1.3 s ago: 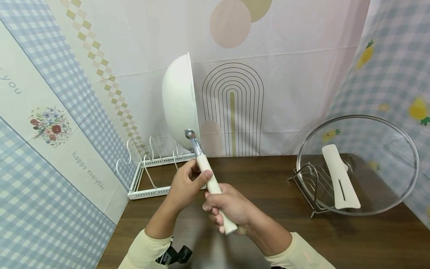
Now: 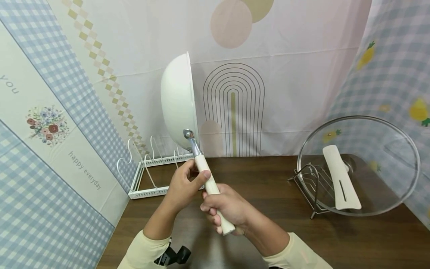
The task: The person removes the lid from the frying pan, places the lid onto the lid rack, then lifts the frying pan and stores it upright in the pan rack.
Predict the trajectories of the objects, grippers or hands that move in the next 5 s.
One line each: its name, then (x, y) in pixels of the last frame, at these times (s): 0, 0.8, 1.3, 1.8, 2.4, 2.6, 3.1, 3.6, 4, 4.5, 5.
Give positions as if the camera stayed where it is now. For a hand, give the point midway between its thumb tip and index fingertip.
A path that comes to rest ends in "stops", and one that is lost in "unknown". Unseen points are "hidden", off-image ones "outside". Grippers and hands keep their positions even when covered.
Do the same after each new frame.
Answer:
left hand: (210, 172) (206, 172) (204, 172) (203, 172) (205, 170) (204, 170) (203, 171) (202, 173) stops
right hand: (206, 204) (201, 206) (199, 205) (197, 206) (199, 203) (199, 204) (198, 205) (195, 207) stops

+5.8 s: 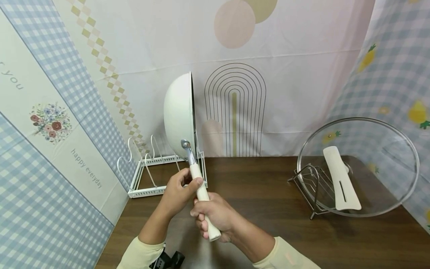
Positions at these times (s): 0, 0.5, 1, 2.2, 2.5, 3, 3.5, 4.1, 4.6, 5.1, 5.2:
white frying pan: (182, 129) (181, 130) (182, 132) (189, 131) (189, 132) (191, 135) (191, 137) (193, 140) (193, 141) stops
left hand: (202, 180) (201, 182) (202, 183) (207, 180) (208, 181) (208, 182) (209, 184) (209, 185) stops
right hand: (197, 212) (194, 216) (195, 216) (204, 210) (204, 211) (205, 212) (205, 214) stops

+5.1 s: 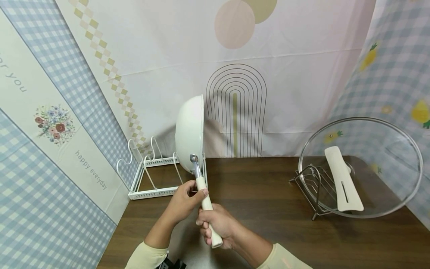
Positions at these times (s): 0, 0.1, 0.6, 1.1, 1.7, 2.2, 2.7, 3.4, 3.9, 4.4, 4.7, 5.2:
white frying pan: (191, 146) (192, 146) (192, 147) (193, 149) (193, 150) (192, 153) (193, 155) (193, 157) stops
left hand: (207, 192) (207, 192) (207, 193) (208, 194) (208, 196) (208, 199) (209, 203) (209, 206) stops
right hand: (202, 221) (202, 221) (202, 222) (201, 223) (202, 225) (201, 229) (202, 233) (202, 237) (200, 236) (201, 231) (204, 230) (205, 229)

